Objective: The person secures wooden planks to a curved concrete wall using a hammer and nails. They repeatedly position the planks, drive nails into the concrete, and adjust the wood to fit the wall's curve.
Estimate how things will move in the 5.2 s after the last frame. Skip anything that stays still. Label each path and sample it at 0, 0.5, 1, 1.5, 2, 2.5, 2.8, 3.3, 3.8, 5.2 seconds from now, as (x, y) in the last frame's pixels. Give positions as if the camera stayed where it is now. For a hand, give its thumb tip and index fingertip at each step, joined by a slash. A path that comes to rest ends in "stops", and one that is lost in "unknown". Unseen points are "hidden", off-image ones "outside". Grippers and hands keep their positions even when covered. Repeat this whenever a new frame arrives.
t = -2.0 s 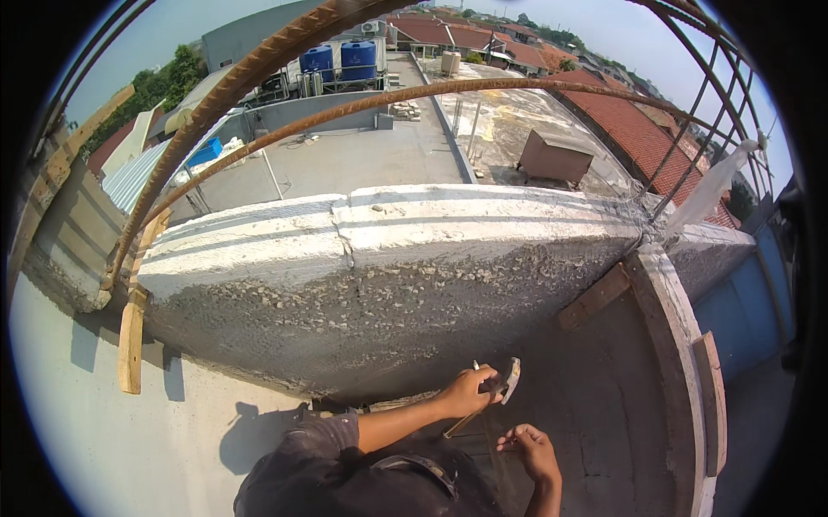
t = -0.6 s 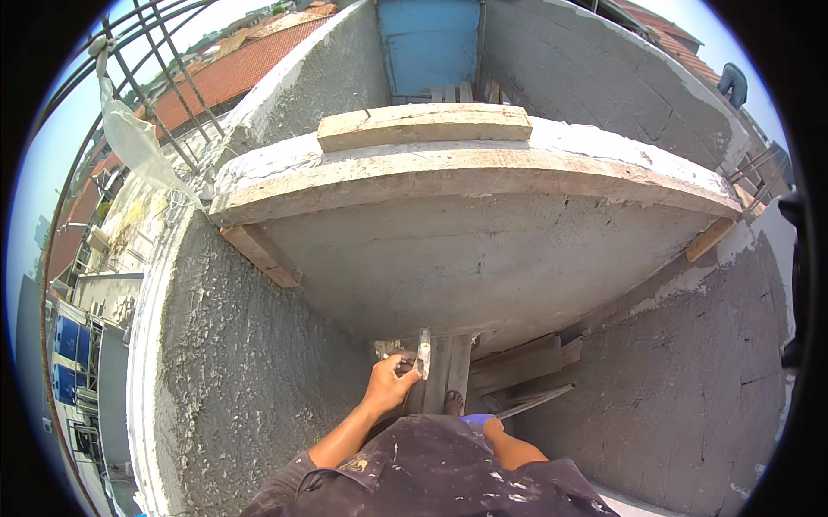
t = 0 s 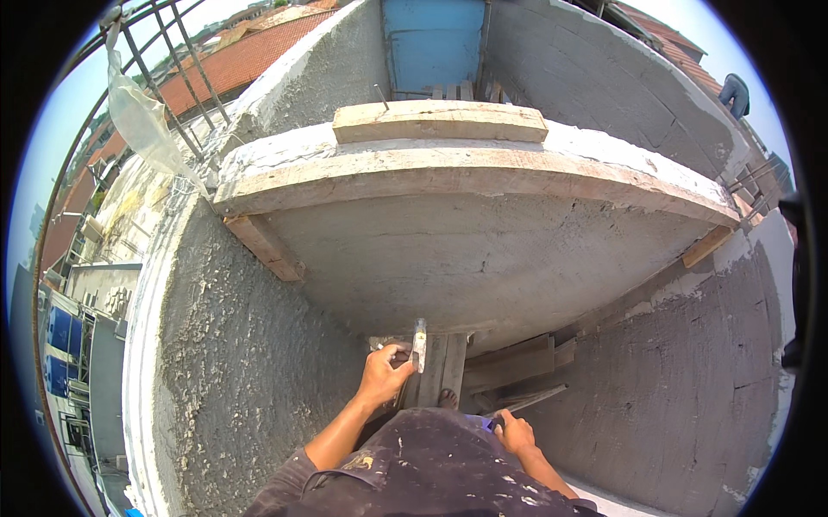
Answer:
claw hammer with wooden handle: (417, 349) (483, 333) (533, 292) (625, 227) (549, 52) (526, 4) (530, 41) outside (525, 38) outside
steel nail: hidden hidden (492, 321) (465, 65) (470, 82) (471, 82) (473, 87) (472, 86) (473, 89) (468, 93)
white cigarette: (379, 348) (436, 314) (458, 283) hidden hidden hidden hidden hidden hidden (341, 78)
left hand: (416, 363)/(412, 349) (484, 339)/(481, 323) (468, 328)/(471, 316) (478, 72)/(469, 72) (485, 90)/(474, 88) (486, 88)/(476, 86) (486, 90)/(477, 87) (483, 92)/(474, 90) (484, 96)/(475, 92) (403, 122)/(390, 98)
right hand: (498, 425)/(499, 422) (463, 355)/(465, 348) (517, 316)/(511, 304) (613, 256)/(613, 227) (566, 73)/(549, 39) (544, 33)/(531, 1) (537, 51)/(517, 19) outside (542, 50)/(521, 26) outside

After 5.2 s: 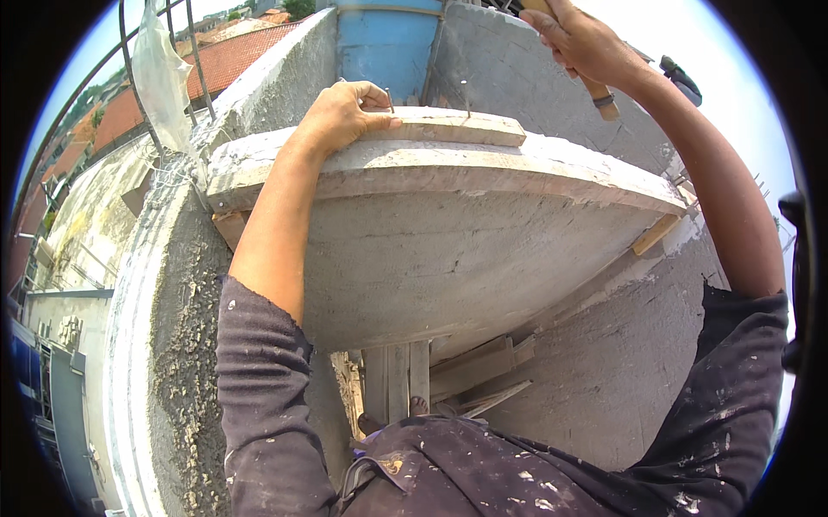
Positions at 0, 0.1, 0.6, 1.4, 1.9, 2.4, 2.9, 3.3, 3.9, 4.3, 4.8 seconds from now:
claw hammer with wooden handle: (550, 19) (521, 59) (514, 46) (532, 28) (525, 78) (522, 74) (592, 241) (555, 349) (545, 359) (604, 265) (574, 250)
short wooden plank: (433, 125) (433, 125) (433, 124) (432, 124) (431, 124) (431, 125) (431, 109) (525, 95) (511, 296) (395, 343) (370, 392)
steel nail: (467, 98) (467, 98) (467, 98) (467, 98) (467, 98) (467, 98) (463, 92) (587, 107) (579, 326) hidden hidden
white cigarette: (342, 80) (343, 80) (348, 76) (347, 77) (346, 78) (348, 76) (387, 43) (436, 11) (514, 230) (380, 287) (323, 364)
left hand: (398, 126)/(383, 104) (399, 125)/(385, 103) (399, 125)/(386, 107) (397, 124)/(386, 107) (396, 125)/(384, 109) (396, 123)/(384, 104) (376, 97)/(361, 104) (471, 69)/(462, 26) (496, 297)/(527, 263) (388, 342)/(393, 306) (370, 394)/(350, 363)
right hand: (529, 27)/(537, 27) (523, 64)/(528, 46) (524, 60)/(532, 52) (539, 31)/(551, 45) (525, 70)/(538, 63) (530, 83)/(546, 80) (597, 253)/(576, 261) (548, 351)/(540, 360) (526, 355)/(537, 352) (599, 264)/(595, 260) (575, 246)/(579, 240)

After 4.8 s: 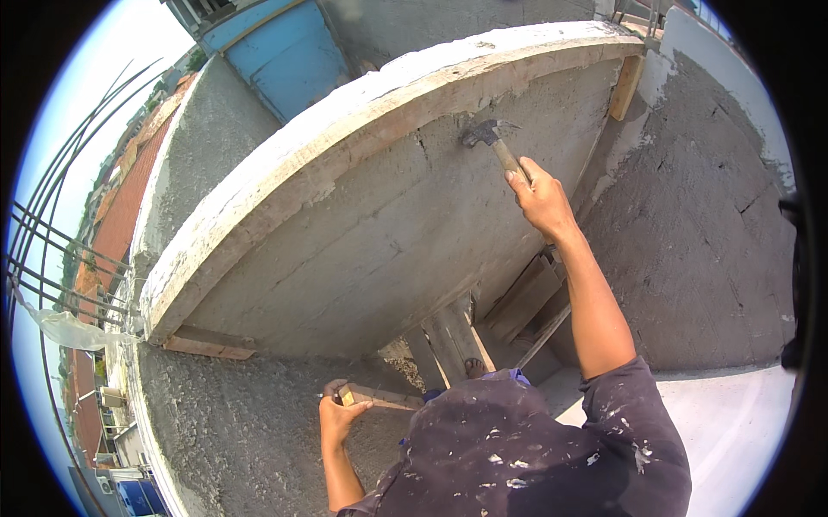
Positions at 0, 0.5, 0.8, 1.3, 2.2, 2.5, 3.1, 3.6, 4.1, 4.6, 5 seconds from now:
claw hammer with wooden handle: (510, 165) (491, 168) (480, 184) (460, 263) (475, 176) (475, 173) (477, 275) (465, 254) (466, 250) (489, 255) (513, 237)
short wooden plank: (382, 398) (388, 386) (385, 374) (434, 257) (439, 154) (447, 153) (456, 160) stops
steel nail: hidden hidden hidden hidden (449, 173) (456, 172) (480, 186) (478, 187) stops
white cigarette: (321, 396) (338, 352) (353, 315) (388, 236) (350, 160) (413, 56) (402, 57) (396, 59) (403, 58) (413, 59) (410, 58)
left hand: (372, 405)/(347, 383) (377, 385)/(355, 361) (371, 371)/(346, 349) (428, 241)/(410, 207) (407, 162)/(404, 119) (443, 121)/(430, 60) (440, 117)/(424, 70) (441, 120)/(420, 68) (440, 113)/(423, 69) stops
right hand: (505, 162)/(513, 150) (487, 172)/(496, 163) (471, 195)/(481, 185) (433, 300)/(456, 272) (438, 194)/(471, 186) (439, 193)/(472, 185) (465, 263)/(469, 272) (455, 245)/(454, 253) (461, 251)/(461, 250) (478, 265)/(486, 244) (475, 223)/(479, 241)

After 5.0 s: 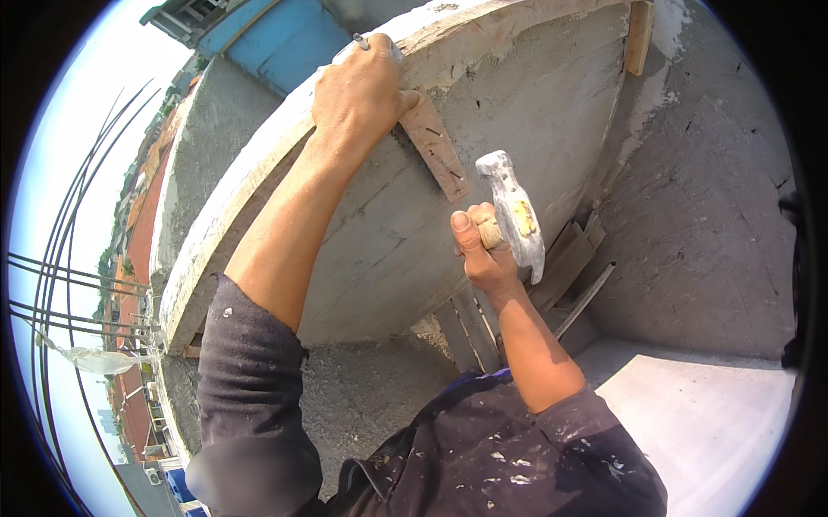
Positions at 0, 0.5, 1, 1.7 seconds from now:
claw hammer with wooden handle: (502, 227) (517, 225) (477, 199) (476, 189)
white cigarette: (361, 41) (365, 41) (355, 49) (385, 166)
left hand: (410, 94)/(380, 56) (412, 95)/(382, 53) (409, 90)/(383, 42) (438, 160)/(419, 169)
right hand: (453, 217)/(464, 234) (473, 216)/(480, 241) (454, 180)/(454, 195) (451, 180)/(456, 193)

